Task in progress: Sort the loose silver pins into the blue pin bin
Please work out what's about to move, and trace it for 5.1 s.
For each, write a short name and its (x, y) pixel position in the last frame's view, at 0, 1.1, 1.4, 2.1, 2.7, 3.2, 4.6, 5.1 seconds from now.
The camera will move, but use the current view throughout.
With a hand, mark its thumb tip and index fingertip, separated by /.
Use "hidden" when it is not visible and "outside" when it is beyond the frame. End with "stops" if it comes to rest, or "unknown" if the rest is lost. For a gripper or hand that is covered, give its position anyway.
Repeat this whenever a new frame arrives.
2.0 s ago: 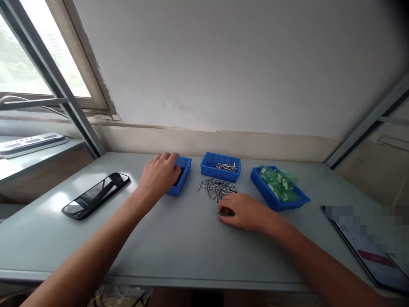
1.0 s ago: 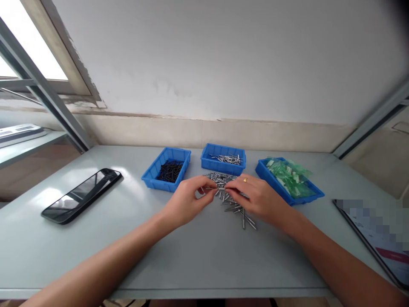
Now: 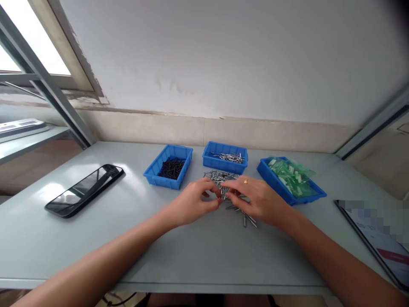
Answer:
silver pin: (222, 195) (221, 187) (223, 187) (222, 184) (224, 188) (223, 190) (226, 185) (224, 179)
left hand: (220, 200)/(223, 200) (221, 191)/(219, 192) (223, 190)/(221, 189) (222, 188)/(220, 188) (223, 188)/(223, 188) (223, 187)/(219, 187) (223, 188)/(225, 186) (217, 181)/(217, 183)
right hand: (231, 196)/(221, 189) (233, 195)/(224, 187) (232, 195)/(224, 192) (234, 194)/(224, 185) (226, 201)/(227, 203) (230, 201)/(223, 199) (234, 191)/(227, 190) (234, 190)/(228, 181)

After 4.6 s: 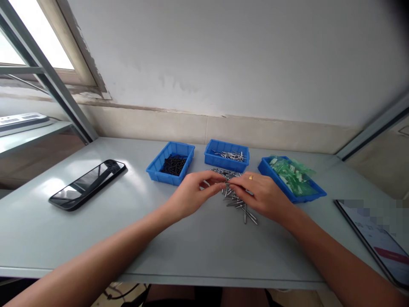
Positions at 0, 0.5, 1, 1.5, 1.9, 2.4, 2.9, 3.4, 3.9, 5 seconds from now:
silver pin: hidden hidden hidden hidden hidden hidden (230, 180) (224, 189) (225, 185) (225, 184)
left hand: (225, 186)/(227, 184) (219, 179)/(219, 181) (219, 179)/(218, 183) (217, 200)/(221, 192) (213, 194)/(212, 196) (207, 189)/(205, 192) (211, 183)/(209, 186) (221, 192)/(220, 192) (220, 188)/(224, 187) (220, 188)/(220, 189)
right hand: (235, 189)/(229, 188) (236, 188)/(230, 179) (234, 194)/(234, 197) (239, 177)/(234, 164) (233, 188)/(226, 184) (231, 192)/(225, 188) (233, 187)/(226, 180) (231, 191)/(228, 191) (233, 189)/(228, 188) (235, 187)/(231, 186)

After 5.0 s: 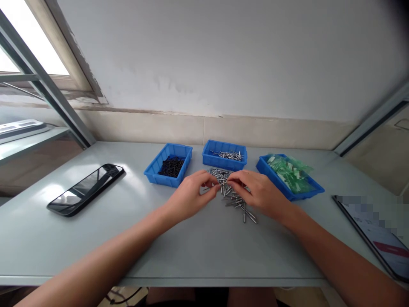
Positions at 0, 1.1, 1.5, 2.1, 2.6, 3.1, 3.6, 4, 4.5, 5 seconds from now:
right hand: (232, 186)/(228, 185) (232, 190)/(222, 185) (232, 192)/(223, 189) (232, 193)/(221, 186) (231, 190)/(223, 186) (230, 196)/(219, 188) (229, 194)/(221, 188) (231, 194)/(218, 184) (229, 195)/(219, 185) (231, 192)/(222, 186)

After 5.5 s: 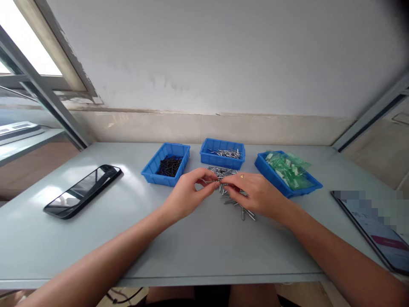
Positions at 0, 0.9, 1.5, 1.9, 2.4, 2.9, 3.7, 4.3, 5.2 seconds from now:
right hand: (228, 189)/(221, 185) (231, 182)/(224, 181) (228, 187)/(219, 183) (225, 191)/(223, 192) (229, 187)/(219, 176) (227, 186)/(224, 186) (226, 190)/(221, 188) (228, 187)/(226, 187) (228, 195)/(220, 192)

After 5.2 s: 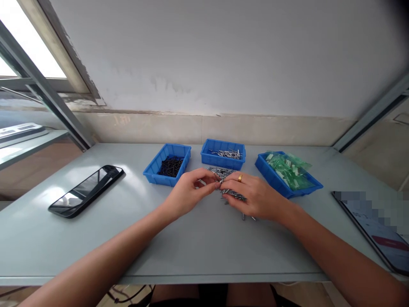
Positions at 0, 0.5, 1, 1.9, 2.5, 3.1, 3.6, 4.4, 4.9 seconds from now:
silver pin: hidden hidden hidden hidden hidden hidden hidden (222, 188) (216, 181)
left hand: (218, 185)/(218, 185) (217, 178)/(212, 180) (218, 188)/(222, 188) (219, 185)/(219, 187) (218, 187)/(220, 187) (216, 194)/(221, 184) (207, 188)/(206, 192) (220, 192)/(220, 191) (219, 184)/(219, 183)
right hand: (229, 196)/(221, 193) (228, 199)/(219, 194) (228, 189)/(221, 185) (229, 187)/(222, 178) (227, 191)/(223, 187) (236, 171)/(233, 156) (230, 183)/(224, 178) (226, 189)/(222, 190) (229, 188)/(223, 188)

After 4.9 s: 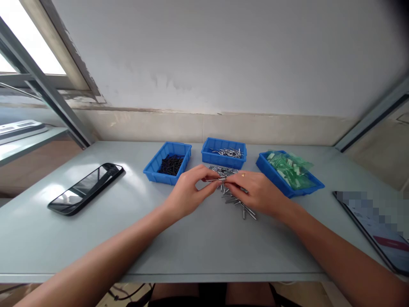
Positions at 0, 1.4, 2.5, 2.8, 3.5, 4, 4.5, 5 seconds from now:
silver pin: (217, 180) (218, 181) (219, 185) (223, 186) (223, 182) (221, 178) (223, 180) (216, 182)
right hand: (229, 187)/(224, 187) (231, 186)/(226, 185) (229, 188)/(223, 186) (227, 192)/(224, 193) (231, 186)/(225, 184) (231, 183)/(227, 183) (232, 186)/(224, 176) (231, 187)/(226, 186)

